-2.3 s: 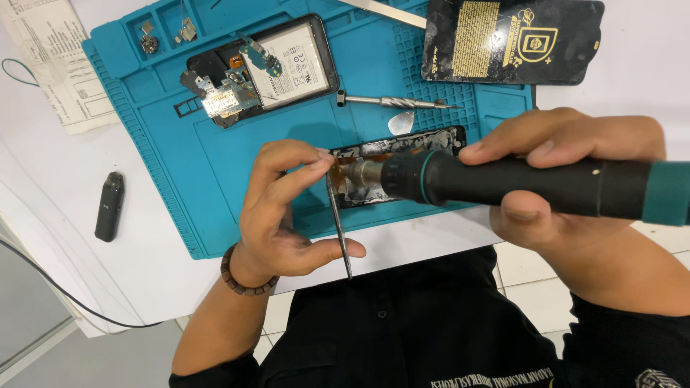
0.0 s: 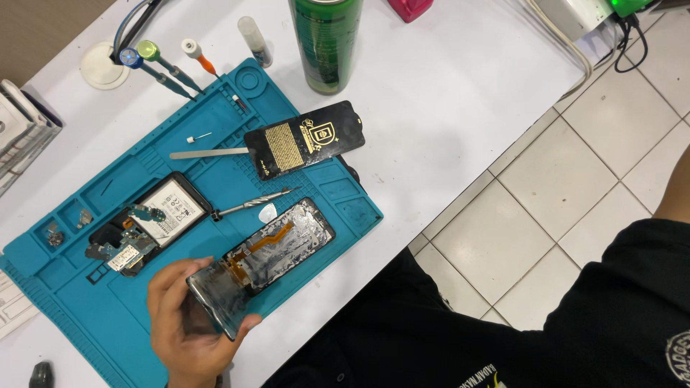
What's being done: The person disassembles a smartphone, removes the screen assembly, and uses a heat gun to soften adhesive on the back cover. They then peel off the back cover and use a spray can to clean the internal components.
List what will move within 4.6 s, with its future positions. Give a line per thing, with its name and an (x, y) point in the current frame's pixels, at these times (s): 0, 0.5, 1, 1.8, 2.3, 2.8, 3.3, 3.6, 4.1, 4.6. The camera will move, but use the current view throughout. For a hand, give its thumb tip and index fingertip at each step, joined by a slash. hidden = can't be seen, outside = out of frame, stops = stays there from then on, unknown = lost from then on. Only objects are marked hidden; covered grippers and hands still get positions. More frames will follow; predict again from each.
phone screen panel: (217, 300) (234, 283) (240, 290) (225, 304) (218, 307) (217, 305) (217, 307) (224, 305) (231, 300) (228, 306)
small silver pry pick: (267, 213) (267, 213) (267, 213) (267, 213) (267, 213) (267, 213) hidden hidden hidden (240, 285)
left hand: (257, 321)/(194, 273) (266, 311)/(215, 256) (264, 319)/(217, 262) (256, 324)/(200, 271) (253, 326)/(195, 274) (248, 325)/(192, 269) (242, 320)/(196, 267) (244, 317)/(201, 267) (242, 313)/(202, 264) (242, 309)/(207, 266)

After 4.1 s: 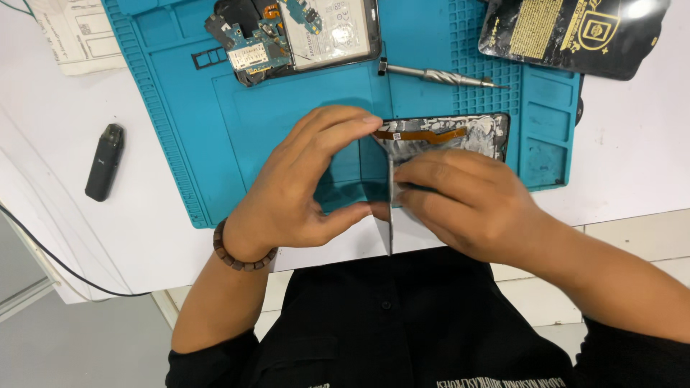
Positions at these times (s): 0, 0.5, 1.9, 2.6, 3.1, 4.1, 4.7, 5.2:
phone screen panel: (386, 194) (371, 196) (410, 187) (406, 198) (373, 206) stops
phone frame with adhesive residue: (442, 145) (442, 145) (442, 145) (442, 145) (432, 126) (430, 137) (430, 144) (388, 166)
small silver pry pick: hidden (384, 176) hidden hidden (385, 173) (379, 173) (376, 172) (387, 128)
left hand: (385, 214)/(378, 131) (379, 206)/(373, 134) (198, 309)/(160, 281) (400, 214)/(400, 141) (382, 197)/(368, 140) (386, 180)/(364, 143) (385, 189)/(367, 144) (380, 194)/(364, 138)
right hand: (399, 203)/(406, 198) (392, 186)/(398, 193) (398, 221)/(416, 216) (406, 206)/(420, 201) (399, 188)/(403, 184) (385, 193)/(394, 183) (387, 191)/(393, 186) (401, 130)/(394, 123)

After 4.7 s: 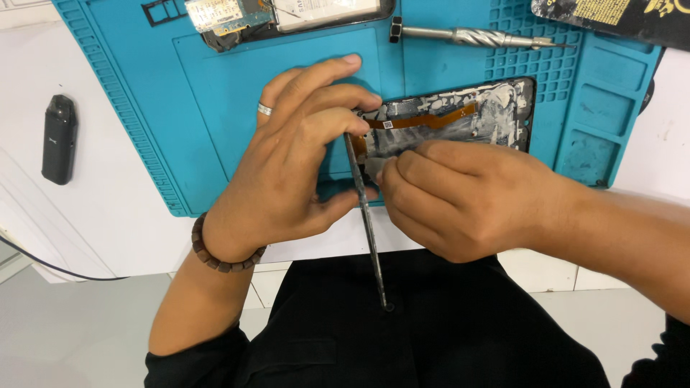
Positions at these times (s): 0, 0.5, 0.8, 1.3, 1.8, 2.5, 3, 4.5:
phone screen panel: (367, 219) (364, 220) (343, 218) (316, 242) (315, 243) (307, 226) (301, 230) (327, 228)
phone frame with adhesive residue: (444, 129) (389, 154) stops
small silver pry pick: (376, 167) (393, 113) hidden hidden hidden hidden hidden hidden
left hand: (386, 190)/(365, 140) (380, 204)/(361, 133) (370, 207)/(349, 129) (361, 205)/(324, 158) (358, 209)/(317, 166) (354, 199)/(312, 136) (346, 197)/(312, 136) (346, 196)/(323, 135)
right hand: (388, 198)/(396, 188) (410, 119)/(401, 110) (386, 107)/(389, 119) (357, 108)/(370, 110) (352, 110)/(364, 111) (329, 101)/(348, 108) (335, 96)/(348, 106) (339, 97)/(368, 115)

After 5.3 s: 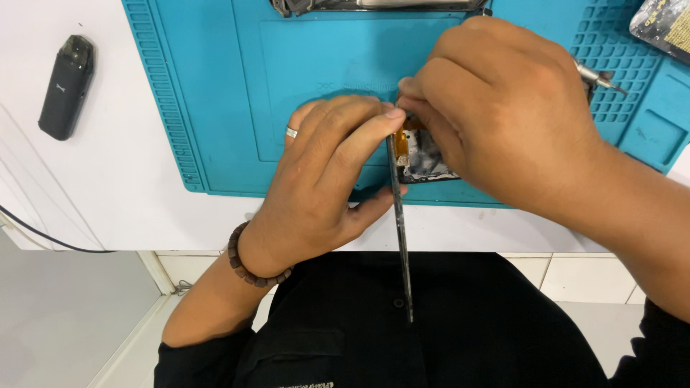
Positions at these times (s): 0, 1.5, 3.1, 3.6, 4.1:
phone screen panel: (400, 224) (395, 220) (396, 221) (395, 219) (386, 217)
phone frame with adhesive residue: (426, 157) (426, 157) (439, 168) (511, 144) (446, 169)
black card with gold print: (665, 24) (665, 24) (665, 24) (673, 15) (681, 7)
left hand: (407, 181)/(399, 122) (415, 188)/(398, 123) (429, 231)/(410, 139) (433, 238)/(424, 157) (431, 232)/(422, 151)
right hand: (404, 83)/(438, 107) (421, 102)/(425, 113) (425, 137)/(421, 127) unknown

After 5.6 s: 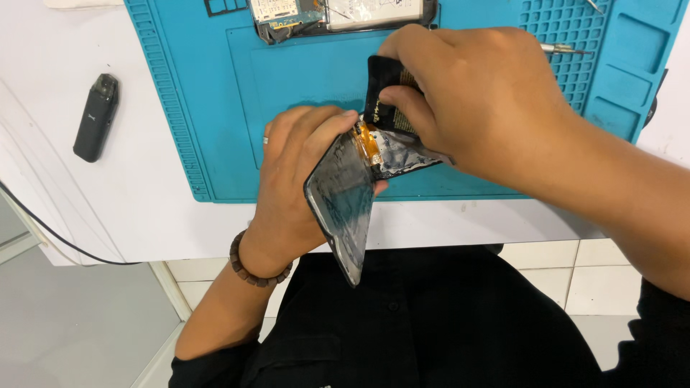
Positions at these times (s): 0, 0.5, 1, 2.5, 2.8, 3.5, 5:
black card with gold print: (408, 99) (399, 108) (393, 111) (416, 139) stops
green spray can: hidden hidden hidden hidden (526, 126) (449, 120) hidden
right hand: (392, 97)/(396, 66) (388, 98)/(389, 78) (387, 95)/(385, 87) unknown

